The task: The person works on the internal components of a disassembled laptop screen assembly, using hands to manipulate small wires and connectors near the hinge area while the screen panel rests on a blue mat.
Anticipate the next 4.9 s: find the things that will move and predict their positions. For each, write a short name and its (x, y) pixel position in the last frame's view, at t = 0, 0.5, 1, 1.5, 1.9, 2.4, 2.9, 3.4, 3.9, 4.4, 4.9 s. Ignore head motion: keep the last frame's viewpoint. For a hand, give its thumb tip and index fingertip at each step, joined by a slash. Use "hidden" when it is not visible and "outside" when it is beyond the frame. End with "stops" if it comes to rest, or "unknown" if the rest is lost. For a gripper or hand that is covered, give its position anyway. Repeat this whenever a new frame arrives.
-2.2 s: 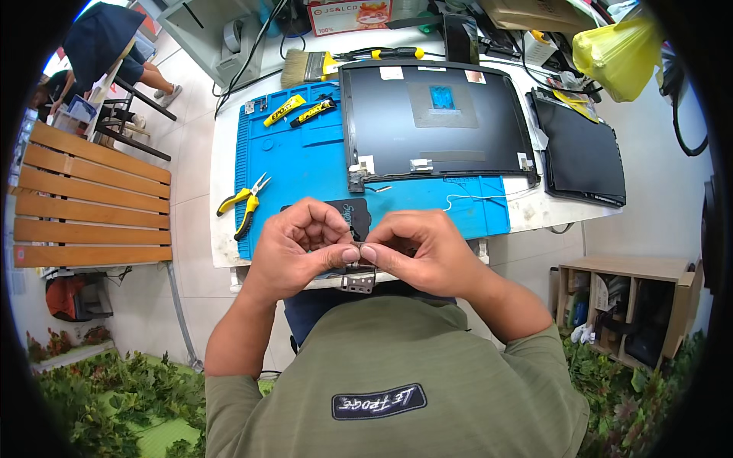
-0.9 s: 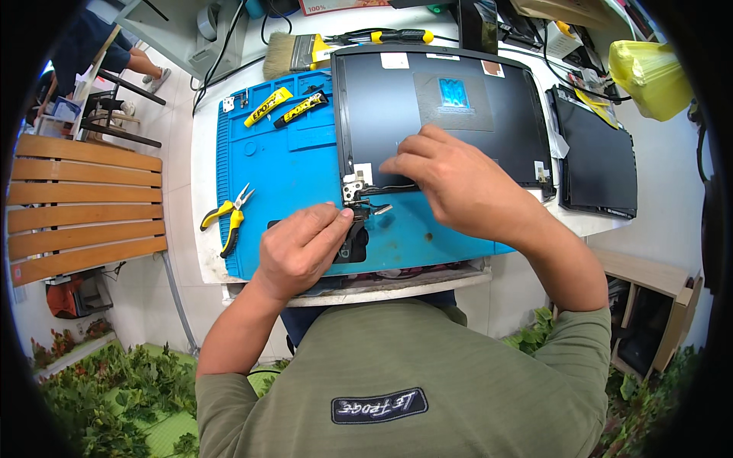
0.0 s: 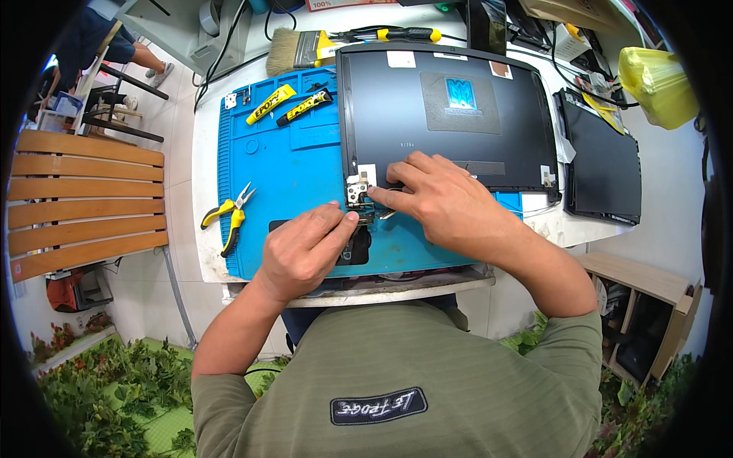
right hand: (409, 207)/(380, 188) (405, 208)/(378, 186) (405, 209)/(377, 185) (404, 208)/(378, 186) (403, 209)/(379, 188) (403, 204)/(381, 188) (414, 202)/(383, 188) (415, 210)/(389, 197) (390, 238)/(377, 208) (377, 226)/(371, 212) (380, 228)/(369, 211)

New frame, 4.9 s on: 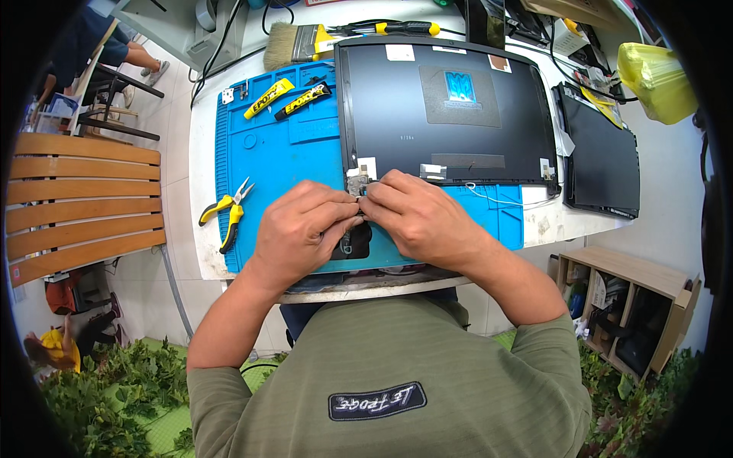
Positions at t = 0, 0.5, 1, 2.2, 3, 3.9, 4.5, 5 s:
left hand: (354, 221)/(352, 209) (345, 222)/(353, 199) (345, 221)/(356, 198) (351, 172)/(348, 161) (349, 173)/(345, 165) (350, 172)/(343, 162) (327, 170)/(349, 163) (316, 181)/(352, 175)

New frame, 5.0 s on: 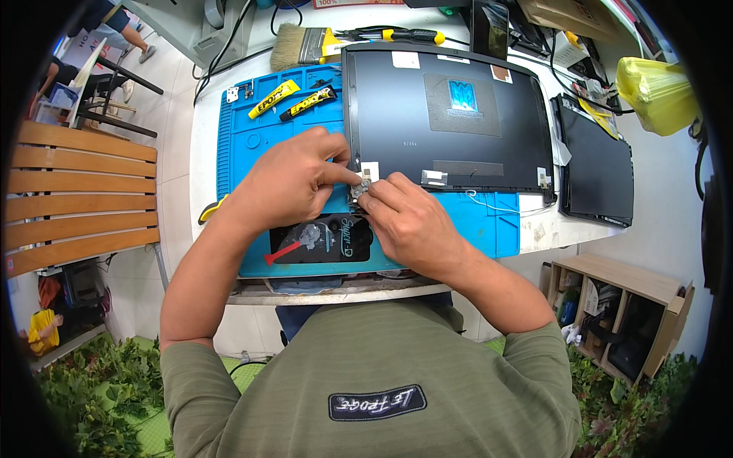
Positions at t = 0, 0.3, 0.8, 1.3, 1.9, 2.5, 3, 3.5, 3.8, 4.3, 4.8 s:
left hand: (318, 184)/(354, 179) (317, 183)/(346, 182) (313, 190)/(344, 186) (221, 177)/(213, 178) (281, 262)/(275, 252) (282, 258)/(281, 243) (280, 261)/(281, 238) (281, 265)/(279, 236) (284, 266)/(282, 237) (283, 257)/(272, 226) (355, 222)/(357, 203)
right hand: (374, 216)/(364, 199) (374, 215)/(362, 199) (374, 215)/(364, 200) (377, 215)/(367, 202) (377, 211)/(370, 198) (372, 213)/(370, 205) (372, 214)/(368, 203) (381, 213)/(382, 196) (392, 177)/(393, 171) (396, 204)/(401, 187) (372, 163)/(374, 161)

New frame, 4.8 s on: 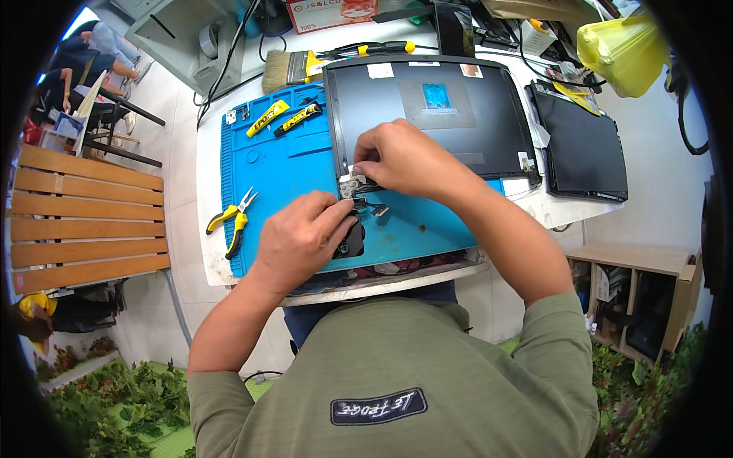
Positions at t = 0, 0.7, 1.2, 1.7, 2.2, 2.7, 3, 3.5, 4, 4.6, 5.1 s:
left hand: (349, 222)/(349, 203) (345, 215)/(351, 203) (348, 215)/(350, 201) (349, 216)/(349, 202) (349, 216)/(349, 203) (348, 217)/(350, 204) (347, 218)/(351, 204) (346, 217)/(349, 203) (346, 216)/(349, 203) (346, 217)/(349, 203) (224, 187)/(227, 176)
right hand: (360, 167)/(362, 166) (358, 175)/(361, 166) (356, 178)/(362, 168) stops

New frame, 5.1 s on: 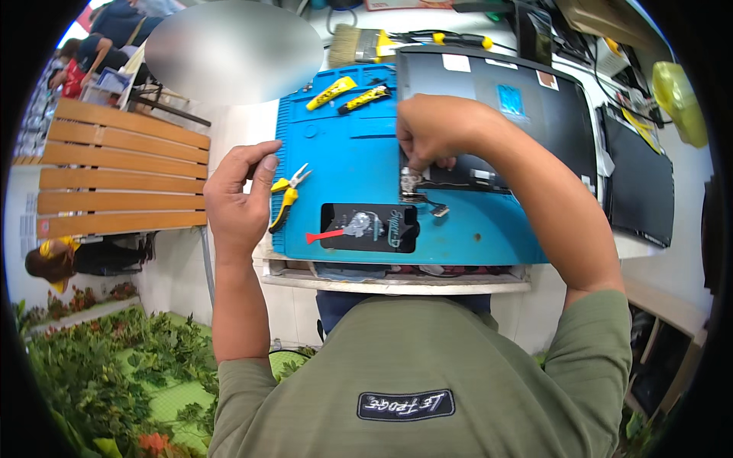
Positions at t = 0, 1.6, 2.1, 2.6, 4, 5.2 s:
left hand: (277, 160)/(281, 149) (376, 177)/(412, 184) (383, 178)/(407, 185) (372, 179)/(400, 184) (368, 189)/(396, 185) (374, 193)/(396, 187)
right hand: (419, 175)/(425, 164) (464, 200)/(449, 192) (464, 199)/(448, 190) (466, 198)/(442, 186) (448, 195)/(424, 182) (446, 198)/(428, 186)

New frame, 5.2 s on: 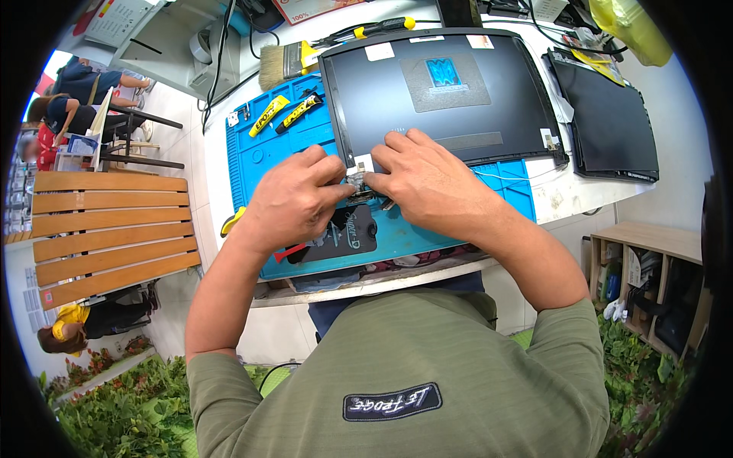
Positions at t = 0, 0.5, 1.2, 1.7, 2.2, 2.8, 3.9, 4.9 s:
left hand: (328, 200)/(347, 190) (320, 198)/(346, 192) (321, 194)/(344, 185) (318, 191)/(350, 179) (324, 191)/(358, 178) (323, 185)/(357, 175) (281, 178)/(300, 151) (271, 165)/(284, 141)
right hand: (400, 188)/(380, 180) (399, 190)/(382, 182) (395, 188)/(379, 180) (397, 186)/(376, 177) (400, 189)/(374, 175) (400, 188)/(373, 175) (409, 184)/(389, 176) (455, 204)/(416, 187)

